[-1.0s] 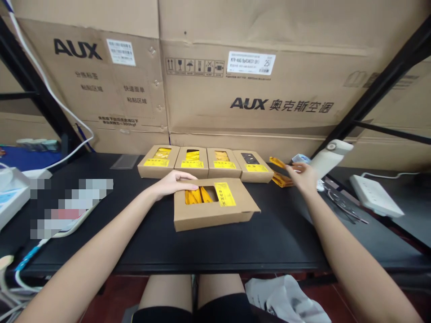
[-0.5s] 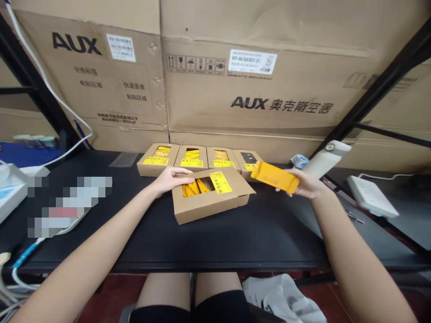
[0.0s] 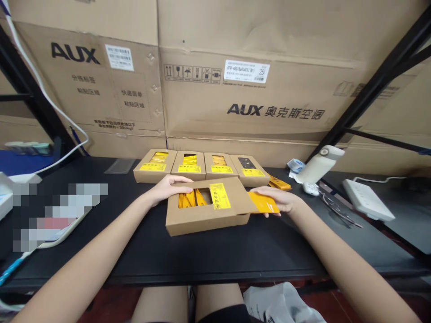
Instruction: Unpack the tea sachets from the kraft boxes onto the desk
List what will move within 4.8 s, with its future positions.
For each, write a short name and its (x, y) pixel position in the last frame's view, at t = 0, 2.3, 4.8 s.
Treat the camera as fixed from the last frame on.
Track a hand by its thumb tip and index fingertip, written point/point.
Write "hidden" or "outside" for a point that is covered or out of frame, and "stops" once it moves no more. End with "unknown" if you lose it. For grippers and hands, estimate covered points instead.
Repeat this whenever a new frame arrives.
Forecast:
kraft window box with yellow label: (209, 205) (217, 210) (209, 203)
right hand: (254, 194)/(245, 198) (243, 217)/(232, 209) unknown

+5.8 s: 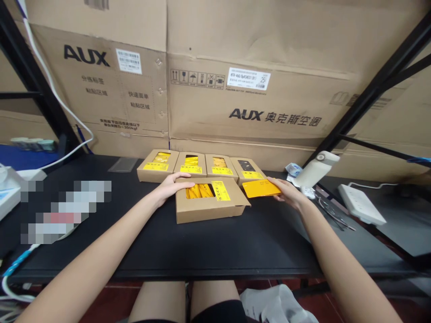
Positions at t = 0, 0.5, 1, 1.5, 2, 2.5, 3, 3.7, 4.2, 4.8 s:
yellow-orange tea sachet: (261, 188) (257, 189) (258, 195) (251, 189) hidden hidden hidden hidden hidden hidden
right hand: (265, 178)/(265, 183) (265, 183)/(262, 183) (266, 195)/(259, 192) (250, 197)/(243, 186) (234, 206)/(232, 198) (233, 205)/(230, 193) (235, 209)/(231, 193) (242, 214)/(233, 195) (240, 213)/(233, 196) (233, 212)/(232, 187)

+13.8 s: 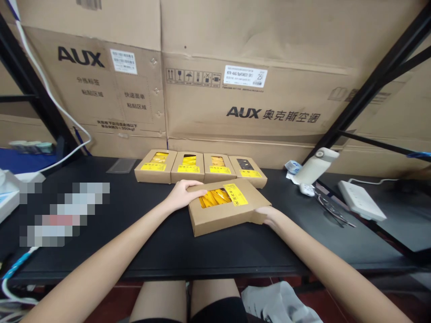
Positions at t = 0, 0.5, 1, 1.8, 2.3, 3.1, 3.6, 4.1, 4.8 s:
kraft window box with yellow label: (225, 205) (225, 206) (221, 202) (220, 200) (221, 207) (201, 185) (205, 194) (197, 205) (213, 204)
left hand: (208, 192)/(207, 188) (208, 192)/(207, 188) (202, 188)/(200, 184) (203, 188)/(200, 185) (205, 191)/(204, 190) (174, 142)/(197, 154) (201, 178)/(209, 174) (202, 174)/(200, 179) (196, 167)/(196, 169)

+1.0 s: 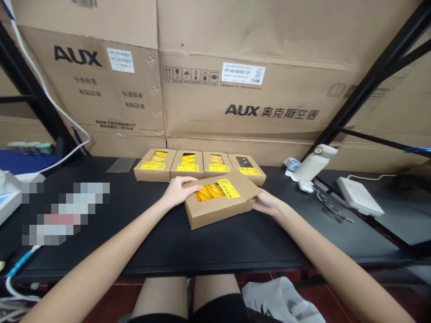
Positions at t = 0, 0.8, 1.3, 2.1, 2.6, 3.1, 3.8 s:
kraft window box with yellow label: (221, 199) (220, 198) (221, 204) (201, 183) (205, 192) (196, 202) (212, 201)
left hand: (202, 186)/(200, 182) (202, 186)/(199, 183) (205, 189)/(204, 188) (173, 141)/(197, 152) (200, 176)/(209, 172) (201, 171)/(199, 177) (195, 165)/(195, 167)
right hand: (242, 189)/(239, 185) (248, 207)/(236, 191) (251, 208)/(239, 190) (224, 165)/(215, 166) (233, 166)/(222, 167) (232, 142)/(219, 156) (223, 151)/(225, 151)

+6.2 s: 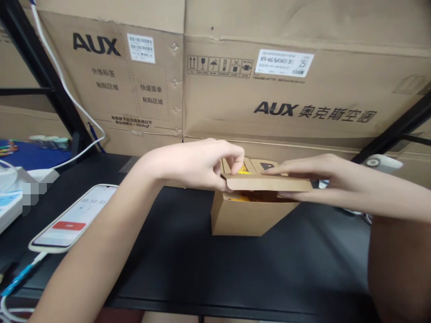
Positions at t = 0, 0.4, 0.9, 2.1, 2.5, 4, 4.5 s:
kraft window box with yellow label: (251, 205) (256, 208) (256, 209) (254, 211) (255, 211) (262, 219) (254, 212)
left hand: (230, 188)/(234, 180) (223, 190)/(229, 191) (230, 212)/(232, 196) (223, 209)/(229, 209) (224, 209)/(230, 212) (225, 215)/(227, 212) (237, 220)/(237, 195)

